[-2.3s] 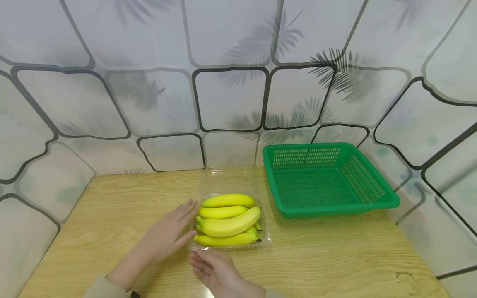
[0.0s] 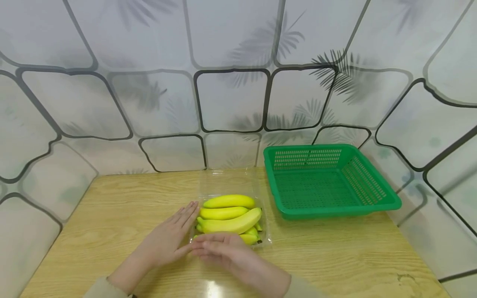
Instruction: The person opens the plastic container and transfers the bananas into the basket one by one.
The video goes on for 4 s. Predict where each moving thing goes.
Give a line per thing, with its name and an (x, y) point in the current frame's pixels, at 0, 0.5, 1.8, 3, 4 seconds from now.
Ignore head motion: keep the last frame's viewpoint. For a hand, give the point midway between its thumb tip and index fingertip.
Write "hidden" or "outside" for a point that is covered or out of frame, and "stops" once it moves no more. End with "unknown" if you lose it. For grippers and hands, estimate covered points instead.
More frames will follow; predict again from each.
right hand: (198, 243) (207, 231) (227, 217) (229, 225) (228, 229)

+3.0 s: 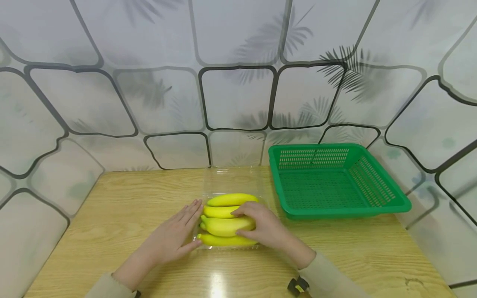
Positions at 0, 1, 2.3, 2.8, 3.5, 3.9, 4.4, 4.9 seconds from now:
thick pale yellow banana: (232, 226) (232, 227) (231, 226) (238, 212) (271, 190) (287, 189) (305, 184) (311, 189)
right hand: (233, 224) (232, 228) (232, 226) (243, 212) (275, 192) (290, 191) (309, 187) (313, 192)

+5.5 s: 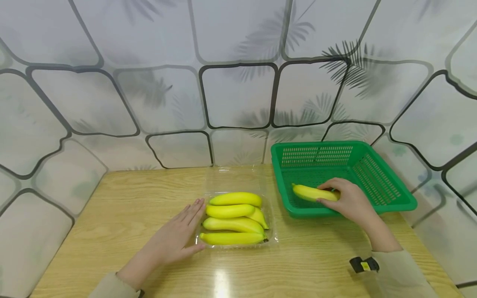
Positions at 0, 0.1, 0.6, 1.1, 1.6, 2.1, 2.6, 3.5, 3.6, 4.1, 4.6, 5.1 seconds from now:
thick pale yellow banana: (315, 195) (315, 195) (315, 202) (322, 201) stops
right hand: (317, 195) (317, 195) (318, 194) (314, 191) (305, 187) (291, 187) (276, 187) (257, 193) (255, 194) (248, 196) (239, 198) (236, 197)

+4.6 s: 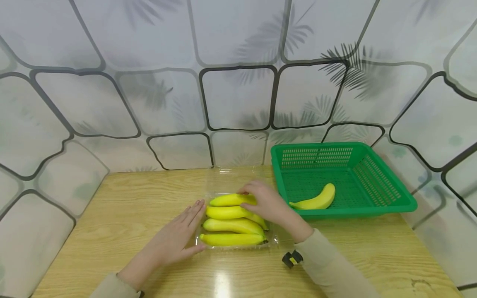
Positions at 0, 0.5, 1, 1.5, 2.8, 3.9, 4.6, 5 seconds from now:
bright yellow banana: (235, 199) (235, 199) (234, 199) (234, 197) (256, 171) (297, 166) (308, 179) (309, 184)
right hand: (239, 200) (236, 198) (236, 199) (235, 196) (261, 173) (301, 169) (313, 182) (314, 186)

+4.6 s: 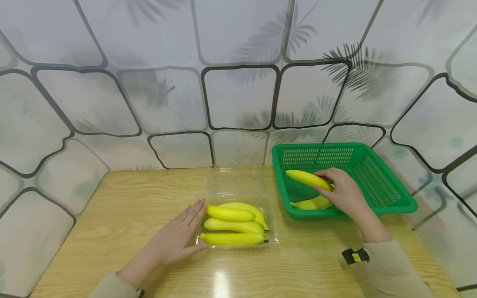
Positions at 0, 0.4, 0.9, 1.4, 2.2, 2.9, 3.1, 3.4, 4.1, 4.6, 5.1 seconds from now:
bright yellow banana: (311, 179) (312, 184) (311, 194) (317, 194) stops
right hand: (314, 182) (315, 187) (315, 188) (314, 187) (300, 181) (276, 183) (268, 186) (256, 190) (241, 208) (239, 214) (239, 214)

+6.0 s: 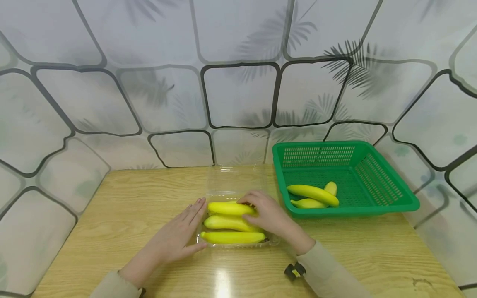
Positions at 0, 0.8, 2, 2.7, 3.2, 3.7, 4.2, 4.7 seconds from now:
bright yellow banana: (232, 209) (243, 188) (290, 164) (309, 173) (315, 177) (317, 184) (316, 184) (313, 184)
right hand: (240, 209) (252, 191) (299, 169) (316, 176) (322, 182) stops

